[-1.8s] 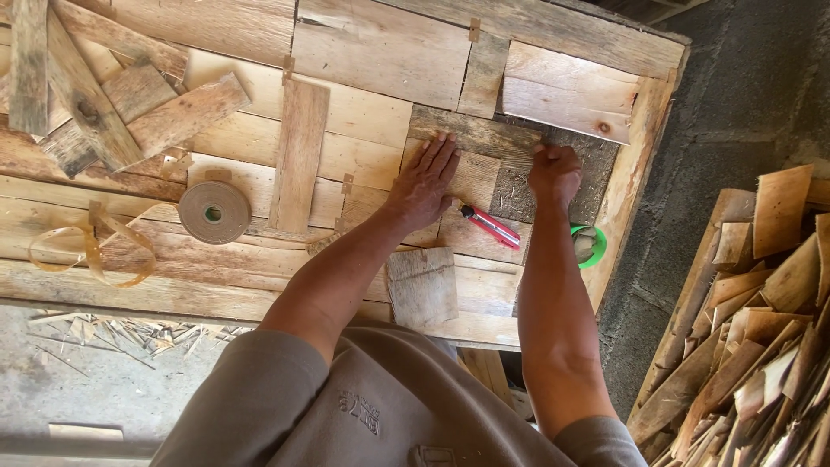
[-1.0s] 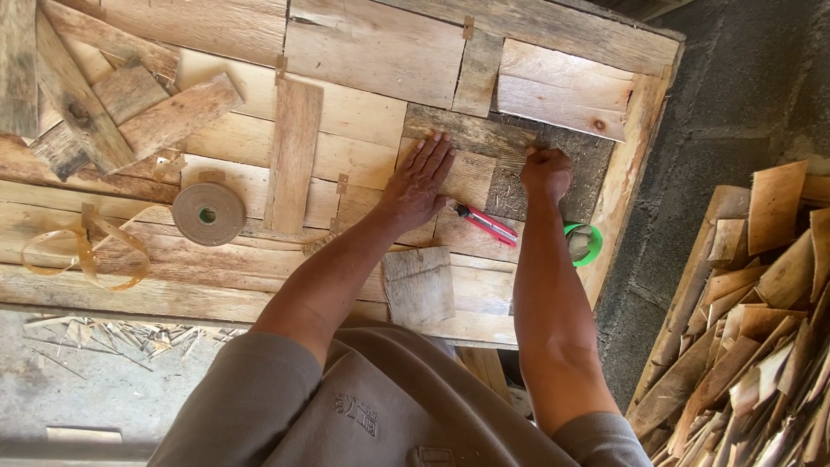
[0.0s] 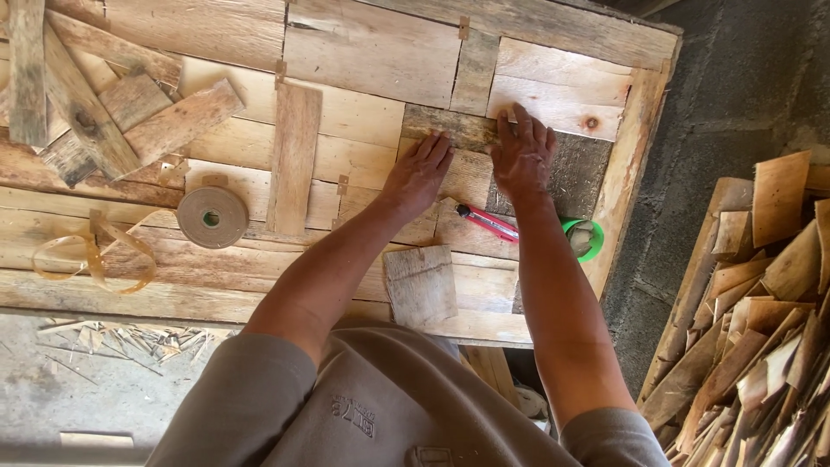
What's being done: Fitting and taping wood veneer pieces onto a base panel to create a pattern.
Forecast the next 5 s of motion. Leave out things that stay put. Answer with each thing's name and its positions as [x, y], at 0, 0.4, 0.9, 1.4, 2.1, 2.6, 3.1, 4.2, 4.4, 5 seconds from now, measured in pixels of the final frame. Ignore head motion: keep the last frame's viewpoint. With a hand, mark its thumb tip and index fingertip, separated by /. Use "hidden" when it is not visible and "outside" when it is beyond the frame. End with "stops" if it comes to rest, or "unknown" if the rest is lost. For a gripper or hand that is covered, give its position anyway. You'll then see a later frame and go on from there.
red utility knife: [489, 223] [489, 223] [489, 223] [489, 223] [476, 227] [463, 163] [439, 143] [436, 145] [437, 145] [450, 148]
left hand: [439, 176]/[450, 144] [442, 163]/[437, 163] [445, 210]/[431, 168] [444, 212]/[428, 169] [419, 194]/[432, 163] [435, 209]/[432, 169] [426, 200]/[435, 165] stops
right hand: [487, 149]/[502, 112] [480, 163]/[508, 113] [481, 162]/[510, 111] [481, 169]/[509, 116] [481, 237]/[488, 227] [488, 182]/[469, 165] [470, 154]/[444, 139] [467, 160]/[445, 138] [469, 160]/[447, 140] [485, 166]/[459, 139]

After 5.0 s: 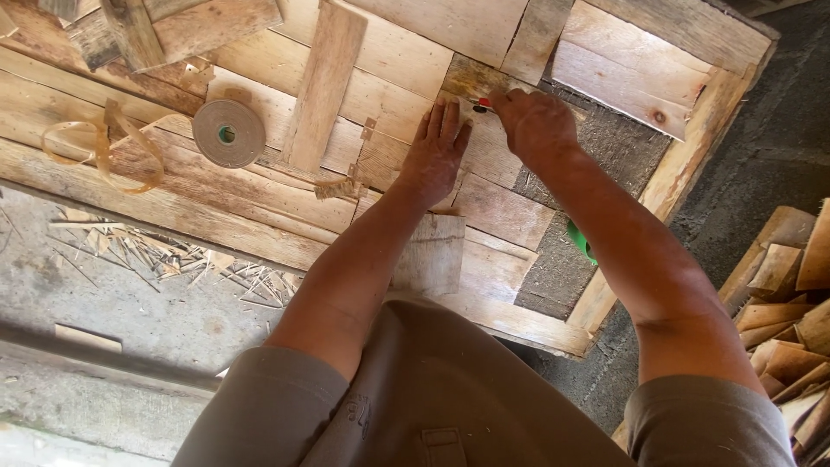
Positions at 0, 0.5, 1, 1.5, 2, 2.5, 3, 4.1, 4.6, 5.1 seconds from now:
red utility knife: [486, 104] [501, 109] [515, 117] [526, 124] [537, 126] [563, 134] [583, 143] [625, 157] [617, 176] [678, 171]
left hand: [449, 156]/[467, 117] [449, 158]/[468, 118] [454, 160]/[468, 118] [454, 166]/[466, 124] [453, 162]/[467, 122] [455, 160]/[467, 120] [456, 159]/[465, 119] [451, 155]/[465, 119] [450, 142]/[462, 120] [454, 127]/[477, 94]
right hand: [521, 125]/[499, 90] [534, 131]/[507, 97] [545, 139]/[523, 107] [556, 149]/[537, 116] [571, 148]/[546, 116] [588, 168]/[569, 128] [598, 169]/[584, 141] [638, 186]/[610, 150] [619, 177]/[612, 171] [542, 142]/[550, 120]

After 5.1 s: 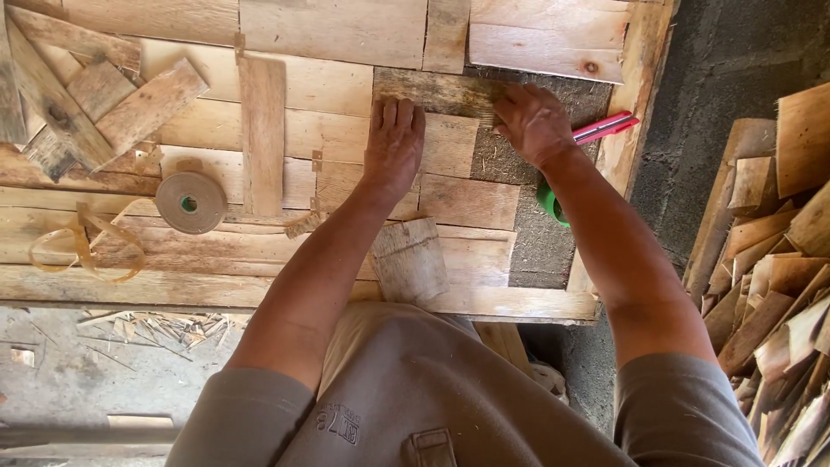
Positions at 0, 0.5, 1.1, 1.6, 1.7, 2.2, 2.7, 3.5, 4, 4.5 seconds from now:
narrow veneer offcut strip: hidden [445, 105] [440, 96] [437, 99] [440, 98] [473, 147] [466, 199] stops
right hand: [493, 127]/[494, 103] [514, 104]/[497, 102] [523, 109]/[506, 88] [515, 108]/[502, 102] [512, 104]/[505, 102] [534, 144]/[532, 151] [482, 123]/[455, 90] [448, 122]/[438, 80] [487, 121]/[519, 90] [486, 123]/[515, 90]

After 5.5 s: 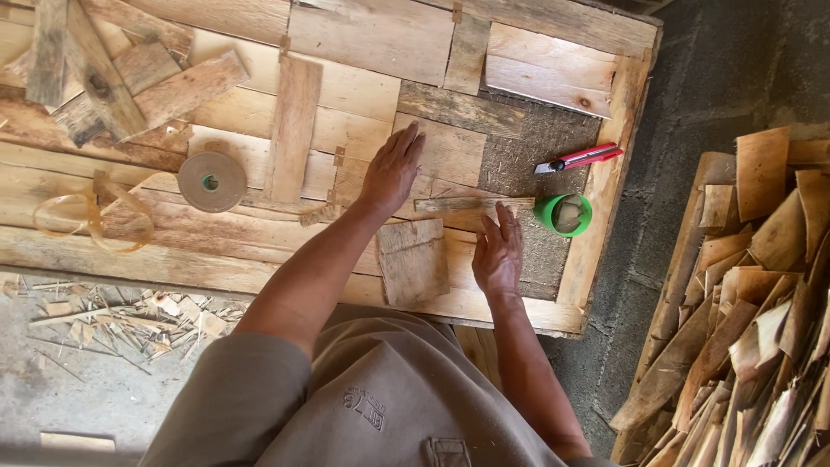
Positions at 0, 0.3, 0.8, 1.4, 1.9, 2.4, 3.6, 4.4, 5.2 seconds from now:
small piece of brown paper tape: hidden hidden hidden hidden [194, 143] [285, 218] [299, 223] [483, 217] [556, 180]
left hand: [411, 166]/[420, 134] [366, 229]/[364, 220] [169, 236]/[172, 239] [223, 148]/[184, 129] [210, 144]/[201, 143] [273, 207]/[269, 201] [295, 226]/[295, 210] [477, 213]/[477, 212] [561, 182]/[541, 155]
right hand: [481, 233]/[483, 215] [462, 245]/[465, 224] [373, 253]/[369, 236] [330, 275]/[329, 258] [333, 275]/[334, 257] [310, 241]/[315, 223] [312, 230]/[313, 228] [488, 219]/[490, 218] [566, 191]/[578, 189]

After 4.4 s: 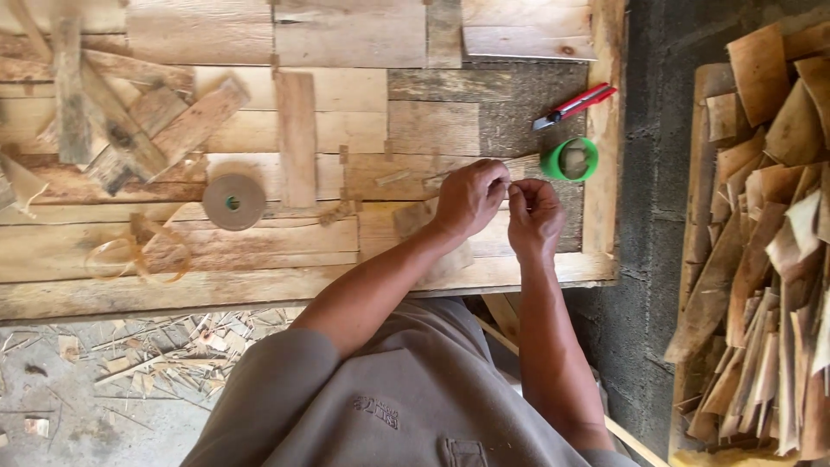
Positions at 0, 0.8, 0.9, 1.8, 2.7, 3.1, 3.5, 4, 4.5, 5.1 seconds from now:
small piece of brown paper tape: [508, 185] [567, 141] [567, 141] [589, 145] [576, 142] [574, 141] [567, 124] [511, 63] [464, 62] [459, 72]
left hand: [503, 182]/[503, 181] [573, 142]/[548, 121] [572, 141]/[538, 122] [572, 131]/[543, 123] [566, 137]/[574, 115] [569, 139]/[567, 122] [558, 122]/[552, 108] [482, 112]/[473, 106] [442, 127]/[431, 109] [464, 124]/[457, 92]
right hand: [513, 188]/[514, 186] [579, 150]/[590, 145] [580, 149]/[590, 144] [596, 152]/[613, 150] [574, 147]/[589, 148] [593, 147]/[603, 142] [573, 127]/[573, 129] [528, 57]/[527, 59] [469, 53]/[472, 52] [460, 62]/[465, 63]

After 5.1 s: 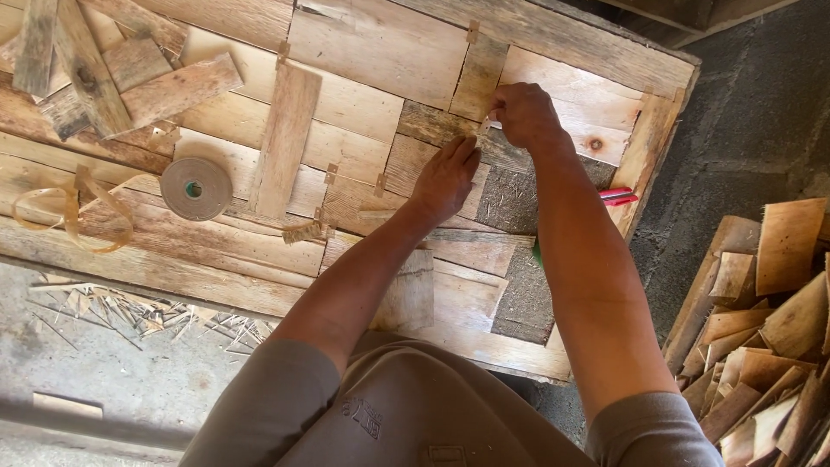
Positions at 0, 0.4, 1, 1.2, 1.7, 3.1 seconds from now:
left hand: [473, 182]/[475, 147] [482, 183]/[484, 141] [483, 181]/[483, 138] [483, 181]/[482, 138] [487, 184]/[484, 139] [458, 152]/[485, 119]
right hand: [490, 114]/[495, 115] [487, 113]/[493, 114] [485, 110]/[502, 106] [487, 111]/[511, 106] stops

